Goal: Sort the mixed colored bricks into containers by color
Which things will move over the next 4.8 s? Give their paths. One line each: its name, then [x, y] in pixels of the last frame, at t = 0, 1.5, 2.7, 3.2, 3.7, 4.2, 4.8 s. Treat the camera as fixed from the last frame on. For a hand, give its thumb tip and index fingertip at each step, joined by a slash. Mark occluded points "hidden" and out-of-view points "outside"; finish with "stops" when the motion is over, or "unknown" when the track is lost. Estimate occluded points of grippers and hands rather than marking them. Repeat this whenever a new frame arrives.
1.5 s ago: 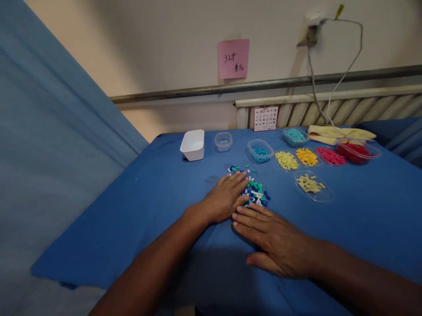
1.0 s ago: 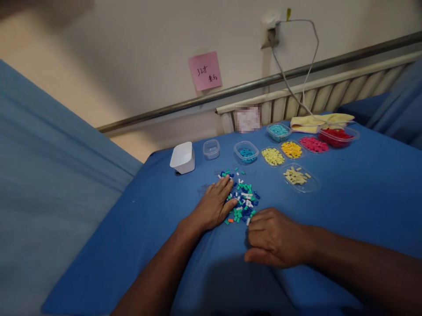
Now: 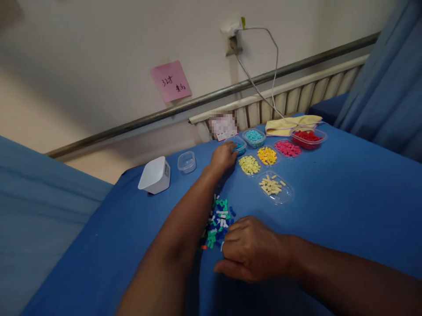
small clear square tub: [187, 162] [220, 164] stops
left hand: [235, 152]/[237, 146] [218, 169]/[222, 161] [215, 243]/[225, 223] [225, 270]/[233, 261] [189, 220]/[195, 217] [187, 204]/[192, 209] [190, 199]/[193, 204]
right hand: [213, 274]/[235, 267] [234, 205]/[228, 199] [235, 216]/[226, 208] [236, 221]/[227, 208] [236, 221]/[225, 214] [237, 220]/[229, 214] [236, 221]/[233, 221]

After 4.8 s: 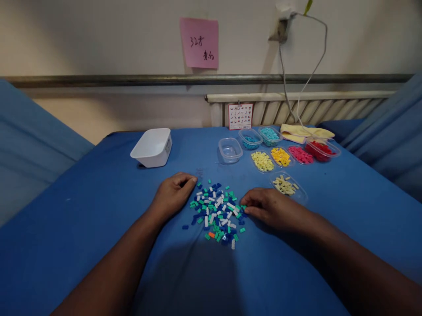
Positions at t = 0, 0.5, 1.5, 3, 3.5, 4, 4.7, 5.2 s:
right hand: [248, 212]/[243, 211] [252, 211]/[240, 205] [253, 205]/[252, 209] [242, 150]/[238, 148] [241, 202]/[228, 192] [239, 205]/[232, 203] [244, 202]/[237, 203] [241, 161]/[236, 157]

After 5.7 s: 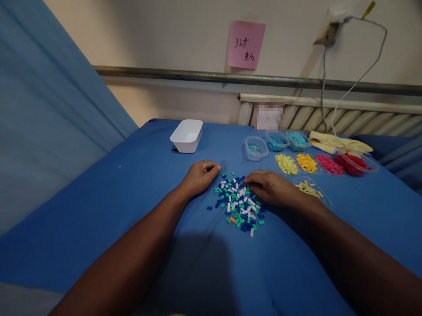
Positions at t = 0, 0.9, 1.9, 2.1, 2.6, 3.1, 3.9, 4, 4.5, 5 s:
right hand: [251, 189]/[242, 187] [262, 180]/[259, 180] [263, 208]/[254, 203] [263, 210]/[259, 208] [269, 214]/[254, 209] [267, 195]/[262, 193] [234, 200]/[227, 200] [241, 197]/[233, 196] [243, 198]/[236, 194] [245, 197]/[239, 198]

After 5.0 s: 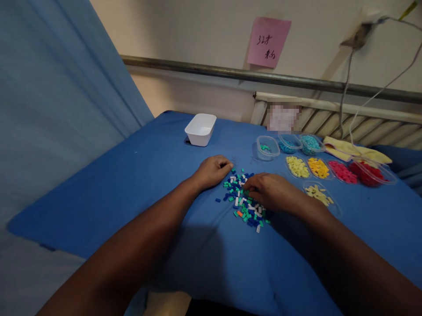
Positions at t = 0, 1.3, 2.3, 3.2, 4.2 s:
left hand: [233, 166]/[232, 170] [233, 167]/[233, 171] [231, 178]/[244, 181] [235, 175]/[239, 176] [227, 176]/[235, 176]
right hand: [252, 193]/[246, 193] [247, 194]/[242, 195] [257, 159]/[252, 156] [250, 179]/[242, 178] [244, 179]/[238, 176]

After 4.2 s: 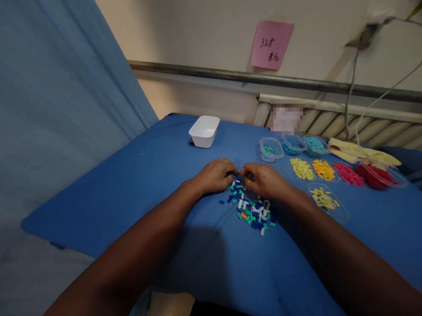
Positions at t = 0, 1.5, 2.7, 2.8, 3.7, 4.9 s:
left hand: [231, 177]/[239, 177] [232, 173]/[236, 173] [231, 166]/[233, 165] [233, 162]/[234, 162] [229, 187]/[232, 186] [270, 142]/[269, 140]
right hand: [248, 180]/[242, 178] [248, 181]/[243, 182] [276, 204]/[267, 203] [276, 201]/[267, 202] [277, 198]/[271, 201] [278, 197]/[272, 201]

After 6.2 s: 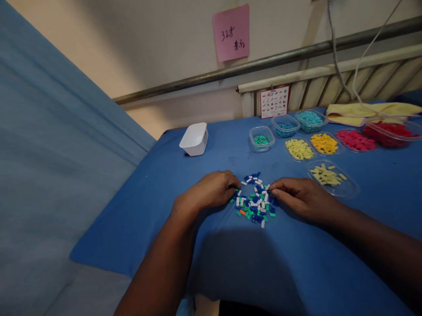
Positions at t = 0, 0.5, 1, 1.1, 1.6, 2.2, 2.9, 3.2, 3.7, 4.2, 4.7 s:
left hand: [234, 192]/[243, 193] [239, 190]/[243, 193] [220, 182]/[224, 182] [218, 185]/[224, 185] [227, 190]/[232, 193] [226, 205]/[226, 208] [254, 136]/[256, 132] [239, 175]/[241, 176] [221, 196]/[224, 199] [233, 194]/[235, 195] [226, 205]/[229, 207]

